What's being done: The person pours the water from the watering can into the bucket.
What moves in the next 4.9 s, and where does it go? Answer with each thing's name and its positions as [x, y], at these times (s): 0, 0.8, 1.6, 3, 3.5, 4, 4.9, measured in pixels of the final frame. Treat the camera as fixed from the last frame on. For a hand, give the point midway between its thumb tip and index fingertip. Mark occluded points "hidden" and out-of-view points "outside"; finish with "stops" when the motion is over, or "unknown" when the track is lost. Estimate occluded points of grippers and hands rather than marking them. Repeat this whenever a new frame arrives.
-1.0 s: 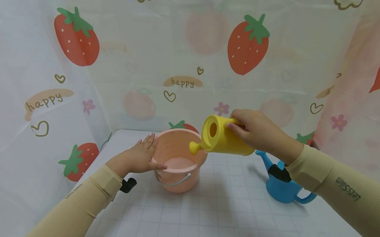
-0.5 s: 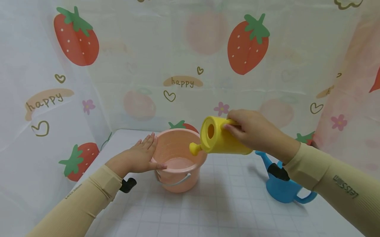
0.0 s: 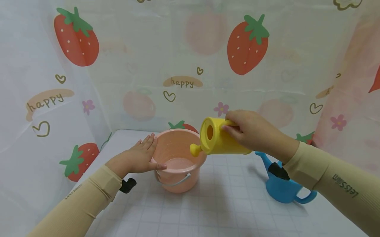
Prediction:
yellow watering can: [222, 138] [219, 137] [214, 133] [211, 132] stops
right hand: [220, 130] [217, 128] [211, 128] stops

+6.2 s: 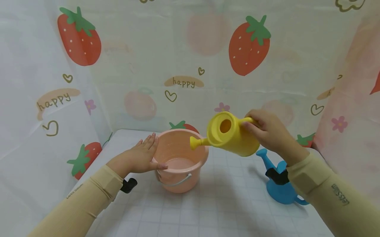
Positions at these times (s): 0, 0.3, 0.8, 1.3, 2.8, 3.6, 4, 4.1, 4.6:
yellow watering can: [233, 135] [235, 139] [235, 145] [239, 147] [244, 161] [239, 168] stops
right hand: [236, 125] [241, 128] [248, 133] [254, 135] [256, 158] [249, 165] [247, 166] [247, 166] [247, 169]

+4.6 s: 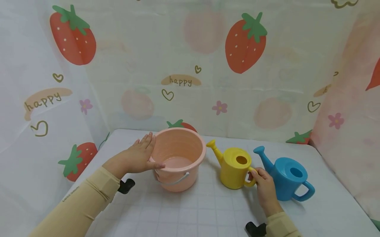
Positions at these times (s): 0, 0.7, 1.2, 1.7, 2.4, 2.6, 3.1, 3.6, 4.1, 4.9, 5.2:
right hand: [244, 166] [243, 166] [247, 161] [256, 155] [283, 156] [290, 158] [299, 168] [300, 175] [297, 178] [293, 181] [292, 179]

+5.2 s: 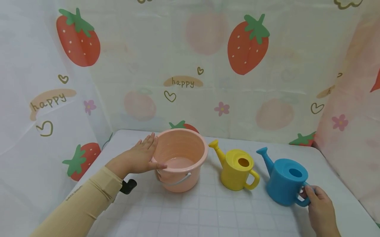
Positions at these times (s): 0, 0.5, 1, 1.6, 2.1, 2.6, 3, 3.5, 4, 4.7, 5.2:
blue watering can: [287, 182] [290, 183] [292, 176] [288, 158] [274, 150] [262, 146] [250, 148] [242, 149] stops
right hand: [295, 181] [300, 182] [303, 176] [299, 158] [287, 148] [276, 144] [266, 144] [255, 142] [251, 142] [250, 139] [249, 139]

